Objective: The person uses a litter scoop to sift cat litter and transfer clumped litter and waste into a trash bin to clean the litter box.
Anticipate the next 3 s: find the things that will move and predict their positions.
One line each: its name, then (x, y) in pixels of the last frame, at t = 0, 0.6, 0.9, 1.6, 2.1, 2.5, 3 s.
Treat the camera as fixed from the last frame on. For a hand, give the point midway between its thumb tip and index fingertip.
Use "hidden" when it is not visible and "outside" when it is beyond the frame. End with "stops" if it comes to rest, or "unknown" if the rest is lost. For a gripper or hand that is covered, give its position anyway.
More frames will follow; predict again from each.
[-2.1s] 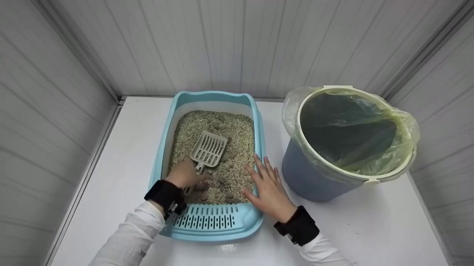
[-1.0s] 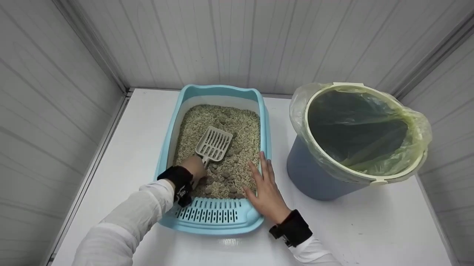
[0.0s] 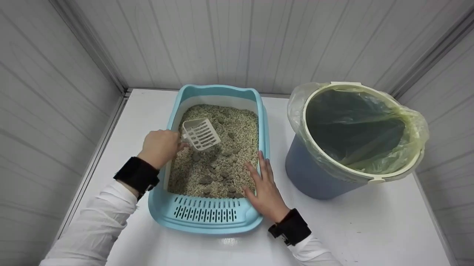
beige slotted litter scoop: (199, 135) (180, 143) (183, 153) (202, 162) (217, 163) (225, 147) (225, 136)
left hand: (177, 145) (159, 145) (167, 145) (184, 161) (197, 164) (199, 155) (205, 155)

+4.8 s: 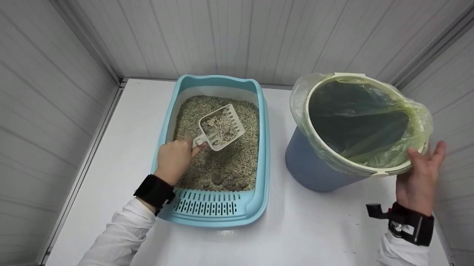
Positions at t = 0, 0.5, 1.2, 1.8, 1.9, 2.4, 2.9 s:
right hand: (425, 144) (411, 138) stops

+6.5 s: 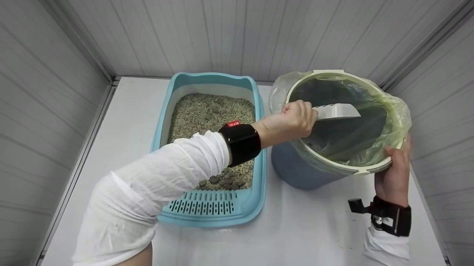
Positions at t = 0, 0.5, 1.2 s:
beige slotted litter scoop: (335, 112) (328, 123) (335, 105)
left hand: (294, 114) (290, 117) (281, 102)

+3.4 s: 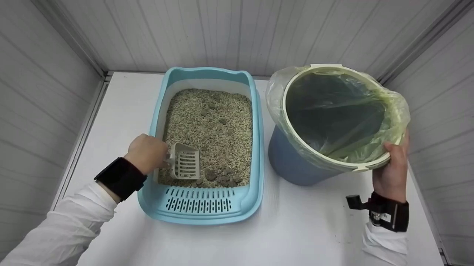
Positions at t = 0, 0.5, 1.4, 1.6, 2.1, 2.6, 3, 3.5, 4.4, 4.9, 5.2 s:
beige slotted litter scoop: (184, 161) (193, 168) (218, 170) (219, 170) (223, 169) (218, 156) (220, 143) (219, 141) (216, 124) stops
left hand: (159, 162) (168, 166) (196, 173) (198, 173) (199, 172) (190, 164) (195, 158) (192, 155) (189, 142) (186, 140) (189, 143)

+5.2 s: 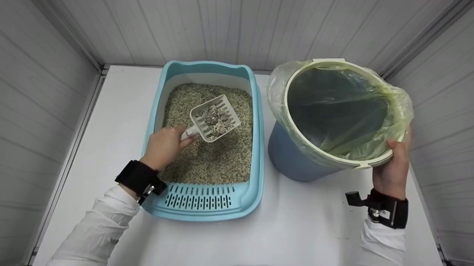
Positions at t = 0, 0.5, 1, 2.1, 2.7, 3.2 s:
beige slotted litter scoop: (213, 120) (211, 121) (211, 120) (215, 118) (212, 112) (218, 98)
left hand: (188, 139) (189, 143) (191, 143) (187, 143) (182, 137) (185, 125)

